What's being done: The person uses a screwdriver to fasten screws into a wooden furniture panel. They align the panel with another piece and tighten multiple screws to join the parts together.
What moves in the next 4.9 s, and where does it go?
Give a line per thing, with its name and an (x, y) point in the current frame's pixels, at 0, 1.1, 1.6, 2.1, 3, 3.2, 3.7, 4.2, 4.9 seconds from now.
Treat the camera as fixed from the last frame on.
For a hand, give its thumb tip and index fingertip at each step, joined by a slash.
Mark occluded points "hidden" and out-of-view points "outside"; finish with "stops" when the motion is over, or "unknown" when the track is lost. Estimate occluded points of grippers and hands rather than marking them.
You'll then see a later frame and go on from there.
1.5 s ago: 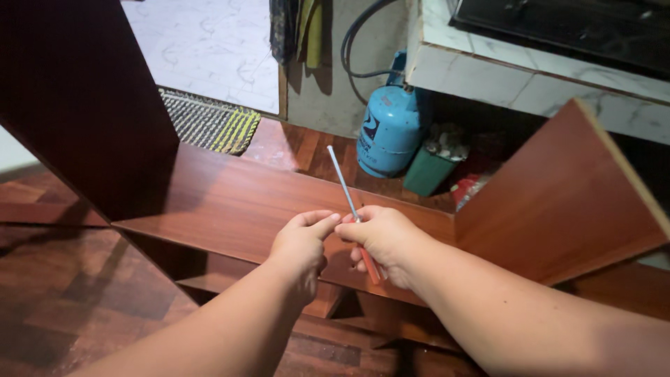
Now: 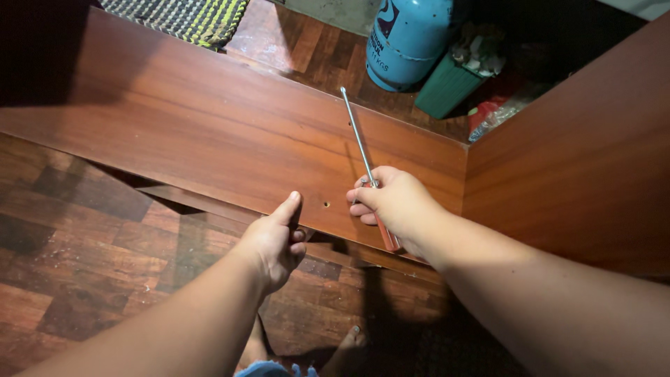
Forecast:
red-handled screwdriver: (373, 180) (375, 171) (367, 175) (365, 179) (351, 178) (353, 176) (354, 181) (364, 186) (401, 133)
small silver screw: (353, 202) (353, 191) (343, 193) (346, 199) (337, 198) (340, 200) (350, 196) (348, 185) (332, 188)
left hand: (297, 192)/(298, 212) (289, 195)/(291, 216) (298, 183)/(299, 207) (319, 206)/(325, 219) (331, 214)/(331, 227) (331, 215)/(331, 228) (343, 229)/(332, 237) (349, 203)/(344, 186) (336, 196)/(327, 196)
right hand: (357, 190)/(356, 190) (359, 179)/(359, 178) (349, 186)/(353, 180) (350, 193)/(353, 189) (342, 194)/(346, 193) (343, 192)/(349, 192) (353, 199)/(363, 191) (353, 197)/(347, 188) (399, 138)/(390, 135)

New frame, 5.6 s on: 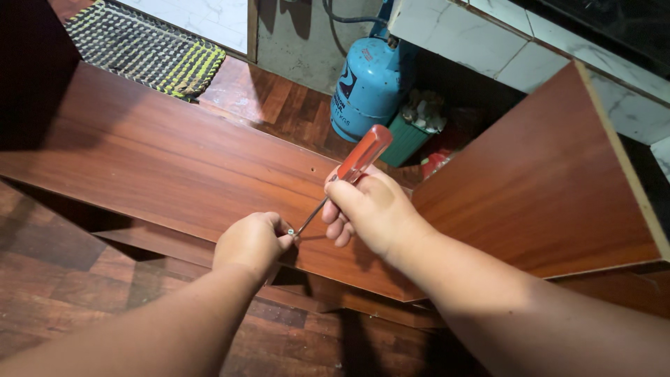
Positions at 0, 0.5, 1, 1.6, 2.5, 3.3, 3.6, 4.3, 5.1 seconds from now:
red-handled screwdriver: (339, 179) (332, 172) (320, 185) (323, 178) (350, 197) (306, 187) (347, 181) (360, 193) (340, 197)
left hand: (294, 240)/(286, 240) (297, 239)/(285, 241) (297, 239)/(286, 241) (306, 206)/(302, 183) (386, 168)/(391, 138) (333, 188)/(348, 176) (370, 189)/(347, 127) (256, 239)/(258, 250) (246, 236)/(254, 252)
right hand: (332, 183)/(332, 191) (321, 182)/(320, 186) (298, 196)/(298, 194) (310, 184)/(320, 198) (356, 177)/(346, 155) (330, 194)/(328, 135) (350, 188)/(351, 171) (369, 174)/(379, 165) (350, 178)/(367, 171)

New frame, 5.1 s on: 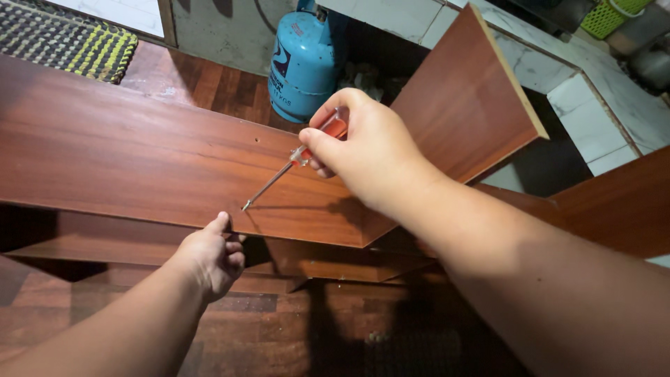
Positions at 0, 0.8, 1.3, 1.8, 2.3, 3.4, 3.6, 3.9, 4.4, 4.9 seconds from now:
red-handled screwdriver: (299, 154) (303, 153) (256, 144) (261, 162) (266, 154) (283, 145) (274, 150) (274, 150) (280, 145) (283, 141)
small silver screw: (246, 206) (246, 206) (243, 210) (244, 225) (244, 216) (234, 216) stops
left hand: (222, 215)/(232, 227) (252, 244)/(238, 250) (245, 213)/(234, 215) (243, 226)/(243, 222) (244, 220)/(238, 218) (295, 161)/(290, 148) (301, 167)/(301, 150) (295, 163)/(292, 148) (285, 168)/(281, 150) (290, 163)/(281, 148)
right hand: (305, 136)/(318, 129) (293, 123)/(314, 123) (230, 145)/(254, 119) (240, 140)/(260, 127) (253, 132)/(274, 114) (288, 134)/(285, 115) (271, 130)/(297, 123) (269, 118)/(299, 123) (282, 130)/(323, 134) (280, 121)/(317, 125)

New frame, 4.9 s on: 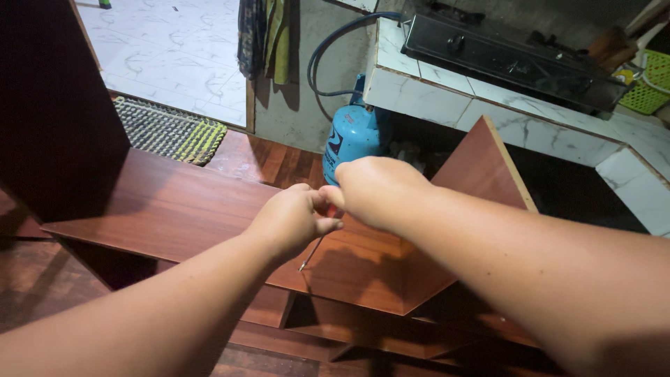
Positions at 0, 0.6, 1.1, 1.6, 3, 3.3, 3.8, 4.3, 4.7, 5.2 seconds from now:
left hand: (335, 231)/(327, 218) (334, 233)/(330, 219) (339, 231)/(345, 217) (330, 227)/(332, 207) (341, 227)/(339, 213) (333, 220)/(326, 206) (331, 219)/(326, 204) (335, 215)/(335, 209) (337, 221)/(329, 212) (332, 215)/(326, 207)
right hand: (329, 198)/(357, 200) (325, 206)/(357, 200) (315, 207)/(350, 205) (327, 213)/(325, 198) (325, 201)/(354, 201) (329, 206)/(330, 191) (317, 216)/(324, 191) (327, 199)/(354, 202) (311, 205)/(340, 198) (326, 200)/(325, 192)

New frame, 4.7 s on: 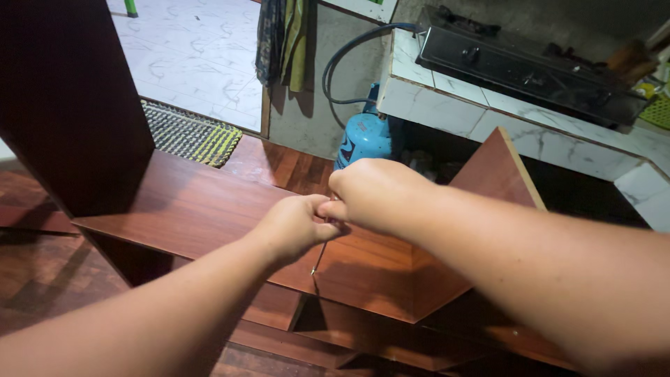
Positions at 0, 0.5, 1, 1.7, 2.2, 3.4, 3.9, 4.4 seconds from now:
left hand: (348, 229)/(340, 219) (344, 222)/(338, 214) (339, 225)/(339, 218) (339, 222)/(336, 211) (355, 232)/(352, 226) (351, 236)/(348, 224) (344, 232)/(339, 223) (345, 239)/(341, 238)
right hand: (324, 211)/(352, 206) (339, 208)/(338, 199) (331, 220)/(343, 198) (336, 221)/(350, 197) (333, 205)/(373, 220) (347, 223)/(362, 207) (341, 219)/(341, 207) (340, 227)/(329, 207)

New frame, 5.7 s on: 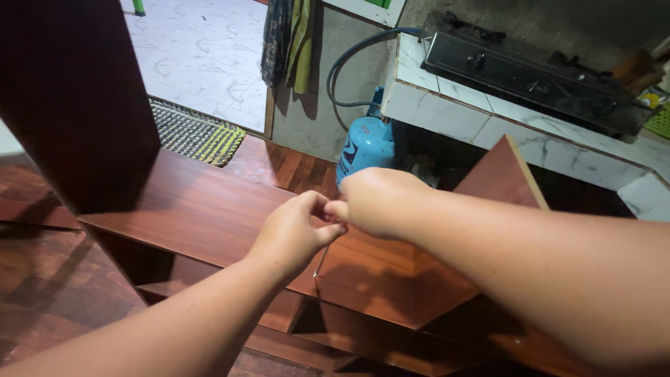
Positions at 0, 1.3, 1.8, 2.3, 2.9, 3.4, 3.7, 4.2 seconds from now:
red-handled screwdriver: (332, 220) hidden hidden (325, 201) (339, 223) (317, 237) (327, 223) hidden
left hand: (343, 229)/(331, 214) (344, 214)/(336, 214) (346, 221)/(332, 199) (340, 207)/(329, 206) (356, 220)/(345, 216) (348, 222)/(338, 228) (353, 232)/(343, 224) (342, 219)/(339, 214)
right hand: (330, 215)/(358, 223) (332, 216)/(344, 204) (330, 208)/(351, 213) (335, 214)/(338, 200) (340, 213)/(356, 210) (337, 207)/(333, 197) (334, 216)/(347, 200) (318, 205)/(347, 216)

